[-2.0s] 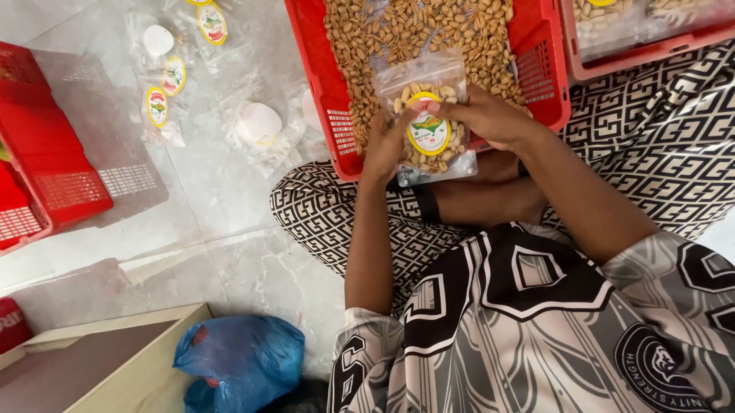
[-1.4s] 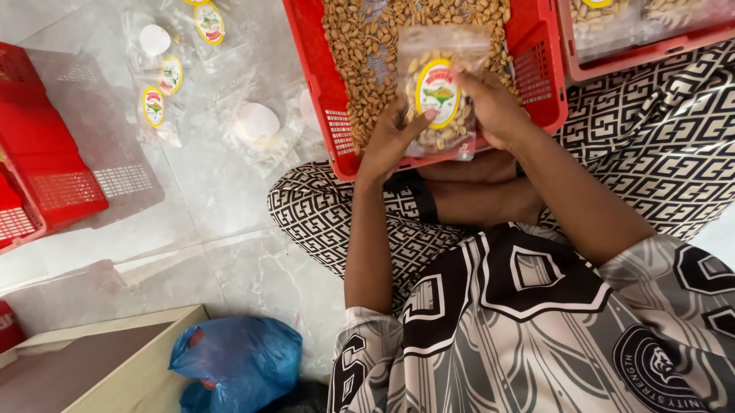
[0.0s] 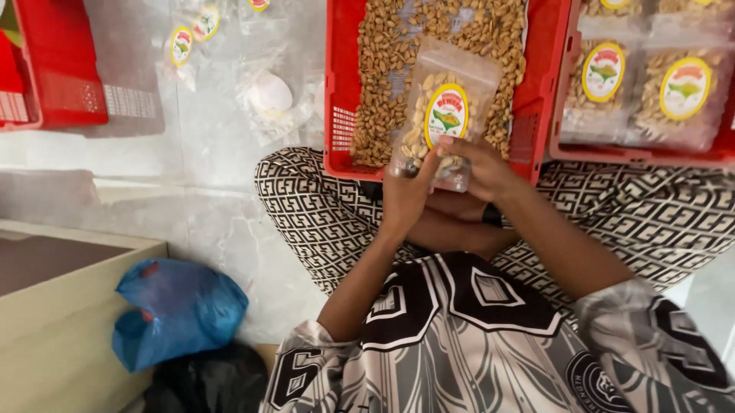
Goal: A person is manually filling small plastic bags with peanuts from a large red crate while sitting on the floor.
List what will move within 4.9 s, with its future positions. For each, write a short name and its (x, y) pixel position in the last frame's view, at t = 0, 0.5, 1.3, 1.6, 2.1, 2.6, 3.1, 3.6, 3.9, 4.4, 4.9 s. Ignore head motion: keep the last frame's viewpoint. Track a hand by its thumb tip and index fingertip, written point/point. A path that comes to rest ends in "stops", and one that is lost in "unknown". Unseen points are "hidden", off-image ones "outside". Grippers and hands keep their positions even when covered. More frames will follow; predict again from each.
labeled plastic bag filled with peanuts: (446, 116) (451, 119) (450, 125) (453, 128) (447, 127) (440, 135) (433, 150) (456, 150) (452, 147) (448, 148) (453, 151)
left hand: (443, 143)/(434, 146) (453, 147)/(423, 116) (466, 154)/(437, 131) (467, 163)/(443, 142) (461, 164)/(431, 129) (434, 159)/(428, 147) (433, 160)/(421, 162) (450, 137)/(445, 151) (439, 131)/(446, 137) (448, 134)/(441, 129) (457, 138)/(450, 130)
right hand: (444, 137)/(436, 142) (463, 118)/(439, 132) (467, 118)/(442, 125) (466, 118)/(442, 123) (465, 121)/(442, 125) (453, 133)/(437, 129) (442, 144)/(438, 146) (465, 138)/(460, 144) (462, 138)/(456, 144) (463, 129)/(460, 129) (465, 130)/(467, 130)

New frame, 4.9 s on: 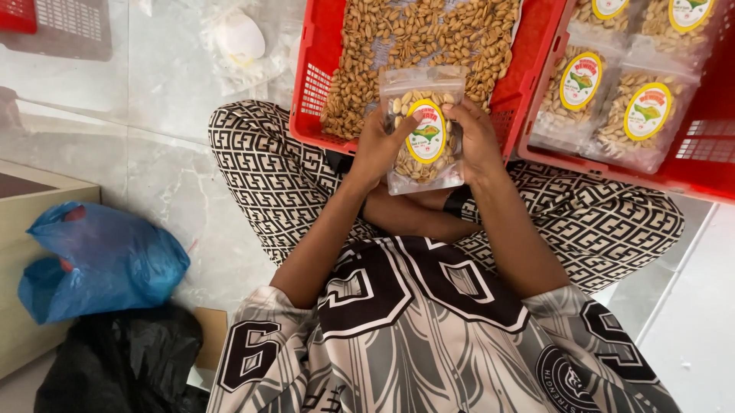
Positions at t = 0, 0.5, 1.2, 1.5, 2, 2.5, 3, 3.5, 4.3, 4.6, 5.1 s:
labeled plastic bag filled with peanuts: (425, 130) (417, 123) (418, 121) (402, 110) (404, 111) (412, 119) (434, 99) (429, 94) (419, 88) (443, 72) (428, 83)
left hand: (431, 115)/(425, 106) (421, 111)/(413, 99) (422, 109)/(413, 95) (398, 95)/(396, 92) (419, 116)/(407, 110) (429, 137)/(420, 114) (441, 134)/(420, 139) (434, 127)/(428, 127) (431, 129)/(421, 111) (377, 96)/(395, 98) (428, 120)/(421, 73)
right hand: (440, 109)/(442, 110) (430, 112)/(428, 113) (437, 107)/(437, 110) (425, 112)/(421, 113) (424, 111)/(424, 114) (424, 116)/(434, 130) (444, 98)/(434, 111) (426, 113)/(421, 111) (423, 118)/(419, 121) (448, 108)/(438, 106) (419, 140)/(417, 112)

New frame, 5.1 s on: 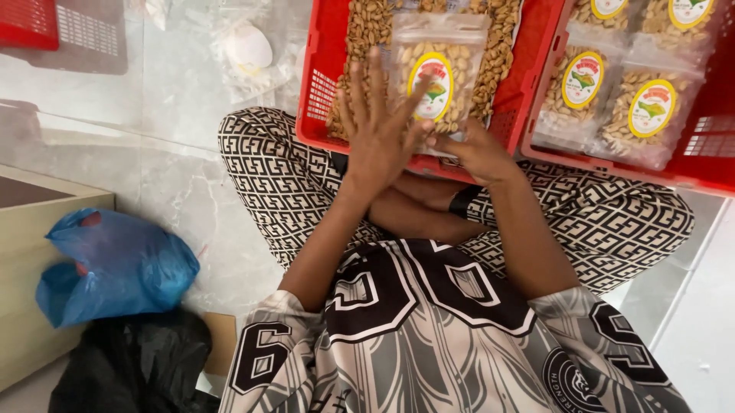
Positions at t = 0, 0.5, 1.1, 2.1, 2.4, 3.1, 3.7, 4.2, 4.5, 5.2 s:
labeled plastic bag filled with peanuts: (432, 85) (425, 90) (434, 79) (461, 119) (446, 137) (438, 145) (434, 139) (440, 124) (439, 116) (429, 118)
left hand: (432, 119)/(425, 74) (447, 120)/(431, 72) (480, 134)/(430, 79) (448, 148)/(440, 103) (444, 132)/(437, 116) (439, 124)/(434, 125) (433, 121)/(421, 103) (447, 134)/(432, 103) (445, 137)/(430, 100) (420, 133)/(411, 96)
right hand: (424, 140)/(421, 114) (423, 144)/(418, 128) (422, 138)/(435, 99) (468, 98)/(469, 87) (444, 108)/(444, 105) (440, 105)/(440, 109) (436, 101)/(437, 108) (439, 105)/(436, 112) (441, 114)/(433, 109) (427, 118)/(421, 130)

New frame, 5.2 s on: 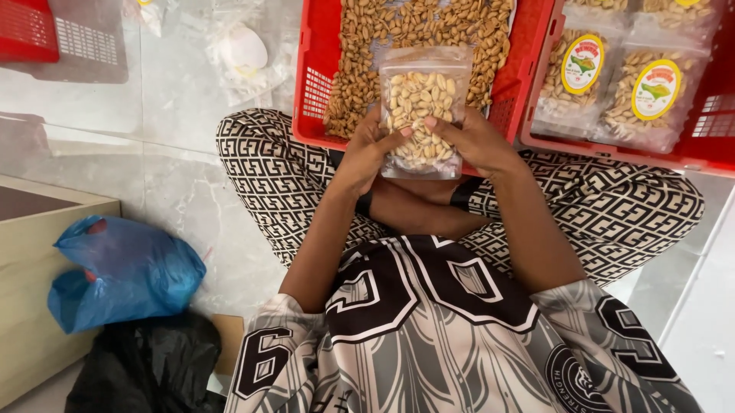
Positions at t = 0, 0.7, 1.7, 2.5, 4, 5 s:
labeled plastic bag filled with peanuts: (423, 112) (425, 69) (422, 115) (419, 111) (416, 108) (422, 111)
left hand: (415, 128)/(404, 91) (437, 126)/(443, 90) (430, 110)/(420, 110) (418, 130)/(420, 113) (390, 104)/(417, 104) (380, 103)/(406, 108)
right hand: (420, 112)/(415, 125) (416, 121)/(419, 78) (427, 118)/(424, 115) (417, 134)/(419, 108) (447, 106)/(466, 52) (478, 183)/(549, 143)

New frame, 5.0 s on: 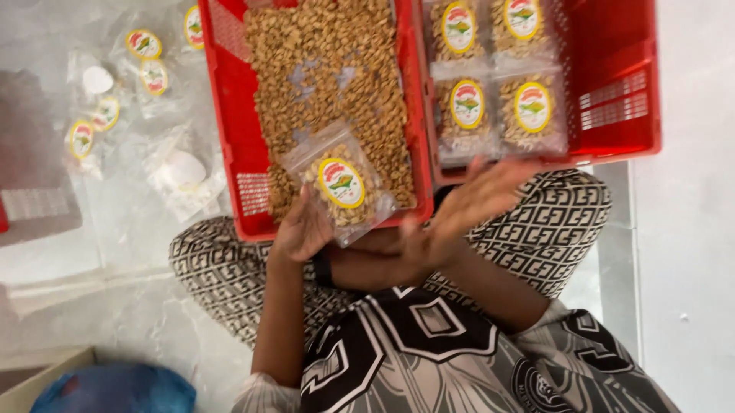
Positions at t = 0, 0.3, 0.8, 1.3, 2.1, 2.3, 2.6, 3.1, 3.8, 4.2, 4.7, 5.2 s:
labeled plastic bag filled with peanuts: (340, 182) (334, 181) (341, 197) (536, 84) (467, 116) stops
empty clear bag with yellow oval label: (80, 139) (80, 139) (80, 139) (80, 139) (80, 139) (80, 139) (80, 139) (80, 139) (80, 139) (116, 134) (191, 181) (191, 181)
left hand: (303, 186)/(326, 184) (298, 185)/(331, 184) (305, 197)/(339, 192) (312, 206)/(341, 175) (309, 206)/(337, 171) (307, 206)/(333, 172) (307, 208)/(331, 176) (247, 205)/(245, 176) (131, 189)/(107, 165) (132, 188)/(114, 167) (149, 169)/(131, 156) (155, 146)/(131, 138)
right hand: (401, 233)/(440, 187) (326, 236)/(329, 181) (363, 185)/(358, 183) (559, 86)/(558, 79) (467, 138)/(471, 109) (460, 139)/(469, 111) (482, 105)/(515, 89) (393, 142)/(387, 97) (397, 141)/(393, 106) (404, 137)/(397, 106) stops

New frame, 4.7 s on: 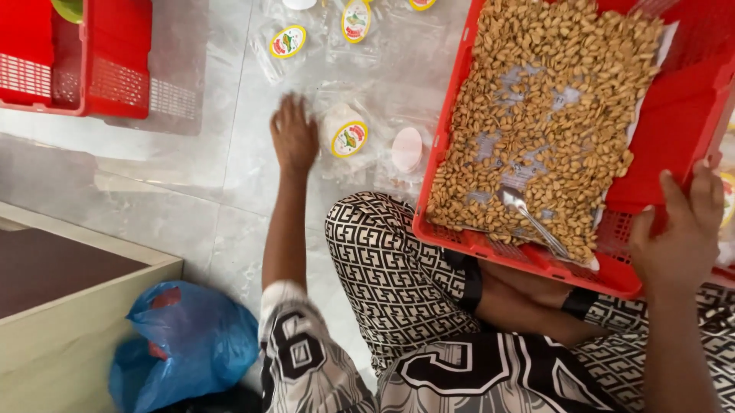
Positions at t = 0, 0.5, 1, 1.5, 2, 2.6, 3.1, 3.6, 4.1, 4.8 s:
empty clear bag with yellow oval label: (287, 41) (287, 41) (312, 95) stops
empty clear bag with yellow oval label: (356, 19) (356, 19) (356, 19) (378, 18) (372, 70) stops
empty clear bag with yellow oval label: (421, 2) (421, 2) (421, 2) (421, 2) (406, 75) (584, 153) (562, 173) (574, 174) (580, 186) (580, 188)
left hand: (313, 117)/(302, 97) (322, 94)/(301, 77) (303, 107)/(304, 97) (411, 54)/(415, 22) (399, 136)/(396, 122) (518, 188)/(536, 173) (523, 191)/(522, 181) (549, 211)/(550, 213) (557, 217)/(565, 223) (549, 216)/(558, 220)
right hand: (653, 207)/(668, 175) (658, 205)/(666, 173) (659, 204)/(662, 178) (668, 210)/(659, 181) (667, 207)/(662, 181) (677, 211)/(674, 185) (679, 214)/(680, 189) (552, 216)/(567, 200) (563, 216)/(568, 201) (546, 220)/(565, 201)

